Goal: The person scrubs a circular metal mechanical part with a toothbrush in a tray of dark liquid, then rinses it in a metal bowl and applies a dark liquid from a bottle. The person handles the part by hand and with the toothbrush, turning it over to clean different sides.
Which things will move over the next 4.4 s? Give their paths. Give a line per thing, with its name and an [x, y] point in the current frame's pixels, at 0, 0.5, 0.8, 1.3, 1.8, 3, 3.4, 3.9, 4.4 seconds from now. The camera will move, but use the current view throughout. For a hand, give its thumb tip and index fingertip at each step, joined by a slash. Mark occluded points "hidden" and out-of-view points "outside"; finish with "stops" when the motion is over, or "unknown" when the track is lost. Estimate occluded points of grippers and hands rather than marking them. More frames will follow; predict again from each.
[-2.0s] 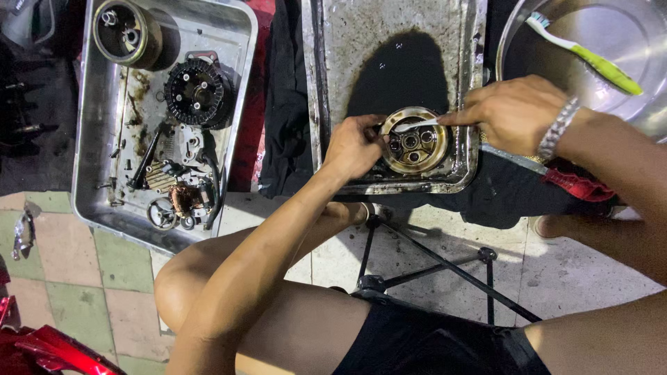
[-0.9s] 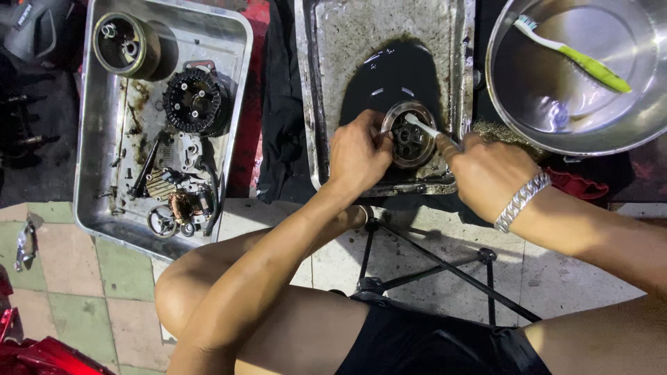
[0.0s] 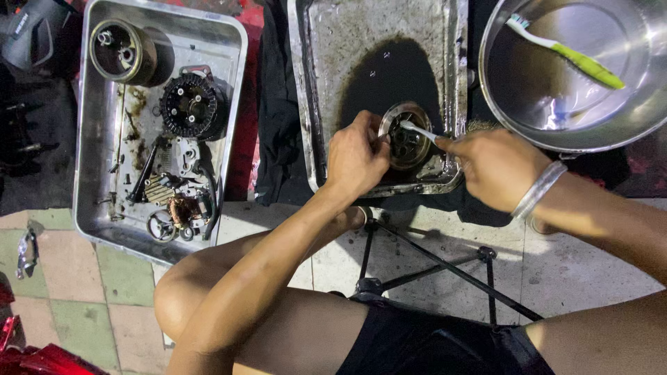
round metal clutch hub: [405, 135] [404, 136] [396, 119] [405, 144] [402, 148] [401, 148] [373, 117] [371, 113] [369, 109]
white toothbrush: [442, 141] [444, 138] [464, 150] [469, 160] [466, 161] [464, 161] [466, 158] [456, 138] [452, 136]
left hand: [385, 140]/[379, 128] [384, 140]/[380, 128] [377, 135]/[373, 124] [385, 185]/[397, 176] [376, 193]/[396, 180] [383, 187]/[391, 179] [357, 127]/[351, 126] [339, 116]/[336, 119] [335, 115]/[333, 114]
right hand: [473, 163]/[442, 138] [472, 157]/[441, 135] [480, 162]/[462, 144] [489, 173]/[453, 151] [487, 174]/[455, 154] [480, 173]/[451, 152] [484, 171]/[458, 149] [466, 159]/[458, 135] [463, 156]/[456, 133]

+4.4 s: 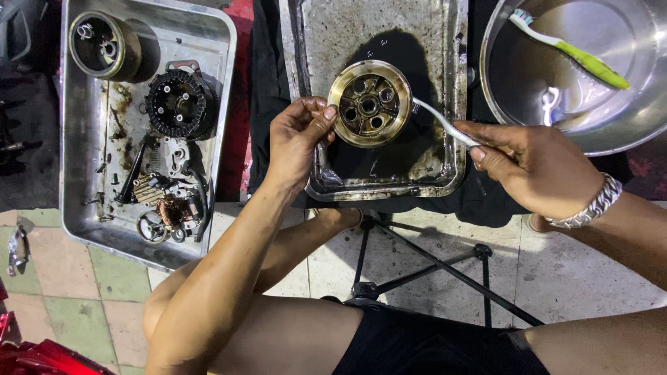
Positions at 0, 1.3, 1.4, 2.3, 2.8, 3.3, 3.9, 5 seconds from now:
round metal clutch hub: [369, 103] [373, 107] [374, 107] [376, 113] [369, 99] [412, 106] [611, 76] [577, 58]
white toothbrush: [459, 134] [460, 138] [460, 138] [456, 144] [451, 151] [437, 159] [456, 184] [456, 184]
green and white toothbrush: [569, 49] [569, 49] [569, 49] [569, 49] [569, 49] [569, 49] [590, 52] [644, 71]
left hand: [333, 111]/[331, 109] [338, 115]/[334, 111] [338, 115]/[334, 111] [352, 122]/[342, 115] [346, 134]/[359, 113] [390, 118]/[387, 105] [576, 98]/[588, 82] [572, 91]/[574, 30]
right hand: [469, 154]/[461, 130] [472, 157]/[462, 131] [471, 156]/[462, 132] [466, 162]/[458, 140] [467, 166]/[460, 145] [459, 180]/[455, 165] [628, 99]/[642, 73] outside

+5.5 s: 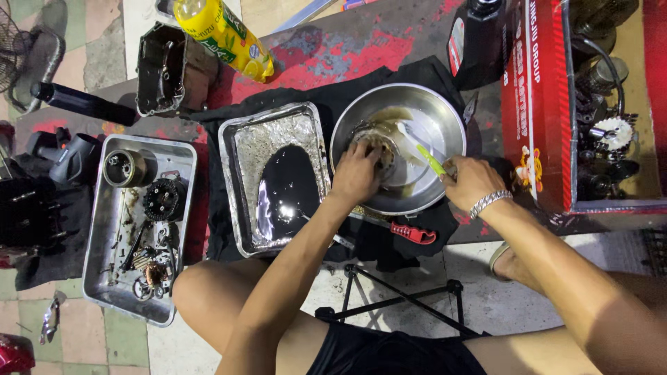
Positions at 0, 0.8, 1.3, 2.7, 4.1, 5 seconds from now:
round metal clutch hub: [373, 149] [366, 141] [369, 143] [378, 160] [379, 171] [374, 175]
green and white toothbrush: [426, 155] [422, 164] [423, 170] [368, 151] stops
left hand: [380, 173]/[380, 146] [367, 151]/[367, 129] [371, 160]/[371, 143] [352, 168]/[351, 158] [352, 168]/[351, 152] [355, 170]/[346, 171]
right hand: [444, 178]/[448, 169] [440, 185]/[446, 173] [436, 189]/[443, 177] [405, 170]/[408, 161] [403, 174]/[405, 168] [400, 175]/[403, 170]

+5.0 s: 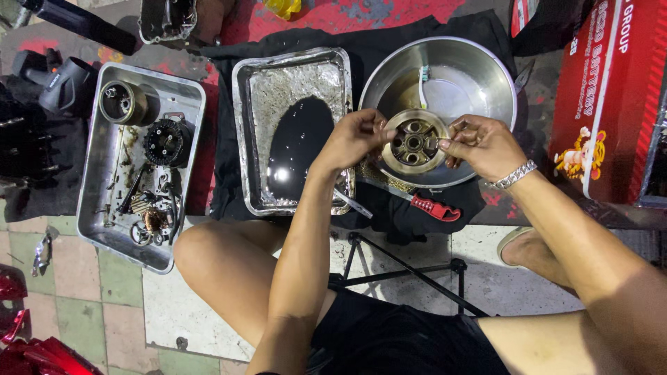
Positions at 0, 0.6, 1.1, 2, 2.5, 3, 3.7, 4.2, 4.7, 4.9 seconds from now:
round metal clutch hub: [415, 142] [412, 145] [394, 132] [409, 137] [411, 137] [413, 136] [414, 140] stops
green and white toothbrush: [423, 103] [423, 103] [433, 117] [429, 146] [423, 144] [422, 138] [443, 162] [436, 140] [430, 140] [440, 148]
left hand: [397, 133]/[385, 134] [397, 138]/[383, 142] [381, 135]/[369, 123] [417, 168]/[385, 122] [417, 168]/[377, 113] [419, 166]/[380, 111] [424, 176]/[388, 116] [425, 169]/[392, 125] stops
right hand: [442, 145]/[446, 139] [439, 146]/[444, 142] [430, 150]/[443, 120] [450, 164]/[439, 136] [452, 156]/[435, 134] [452, 155]/[435, 130] [462, 181]/[458, 152] [448, 170]/[448, 140] [443, 172]/[444, 143] [452, 177]/[453, 150]

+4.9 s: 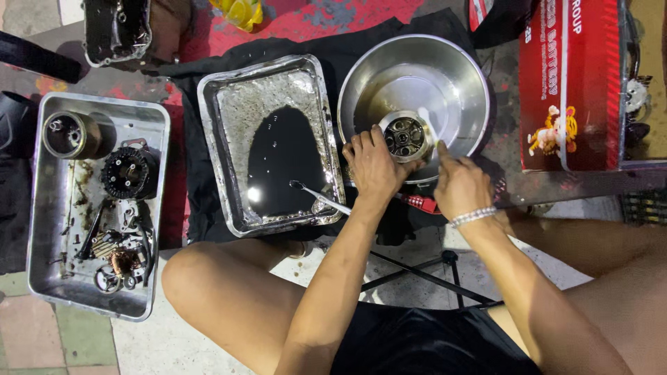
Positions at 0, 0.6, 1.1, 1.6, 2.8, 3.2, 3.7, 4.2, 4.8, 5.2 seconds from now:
round metal clutch hub: [404, 136] [402, 137] [401, 136] [399, 136] [401, 139] [384, 134] [392, 140] [393, 140] [397, 140] [399, 140]
green and white toothbrush: [438, 143] [436, 164] [439, 160] [431, 148] [454, 165] [455, 163] [440, 163] [417, 149] [404, 143] [405, 144]
left hand: [421, 164]/[374, 127] [420, 165]/[372, 129] [419, 165]/[371, 127] [416, 165]/[369, 125] [417, 167]/[373, 109] [395, 166]/[368, 107] [409, 167]/[365, 119] [414, 165]/[364, 123] [401, 159]/[365, 120] [402, 164]/[366, 119]
right hand: [444, 170]/[441, 143] [439, 194]/[439, 165] [442, 189]/[440, 160] [436, 173]/[429, 144] [465, 188]/[457, 161] [466, 187]/[454, 161] [446, 183]/[445, 157] [419, 173]/[420, 149] [412, 170]/[406, 147] [415, 171]/[407, 146]

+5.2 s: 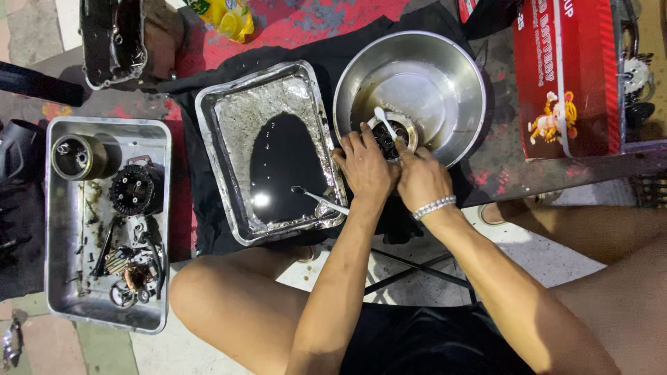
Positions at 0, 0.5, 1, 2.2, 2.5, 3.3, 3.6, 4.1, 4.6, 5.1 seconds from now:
round metal clutch hub: [392, 138] [388, 138] [388, 138] [387, 140] [387, 141] [384, 123] [384, 131] stops
green and white toothbrush: [397, 141] [405, 143] [402, 149] [428, 170] [430, 174] [434, 170] [419, 155] [388, 136] [408, 149] [389, 182]
left hand: [397, 161]/[358, 119] [407, 160]/[353, 117] [403, 163]/[349, 120] [409, 160]/[355, 127] [413, 163]/[357, 131] [371, 126]/[358, 115] [371, 136]/[357, 128] [369, 138]/[358, 136] [368, 139]/[357, 133] [367, 128]/[357, 136]
right hand: [408, 167]/[399, 143] [423, 165]/[406, 144] [424, 165]/[400, 143] [447, 198]/[430, 169] [450, 194]/[436, 170] [452, 192]/[436, 168] [429, 177]/[421, 150] [395, 164]/[390, 137] [407, 173]/[409, 149] [396, 215]/[394, 185]

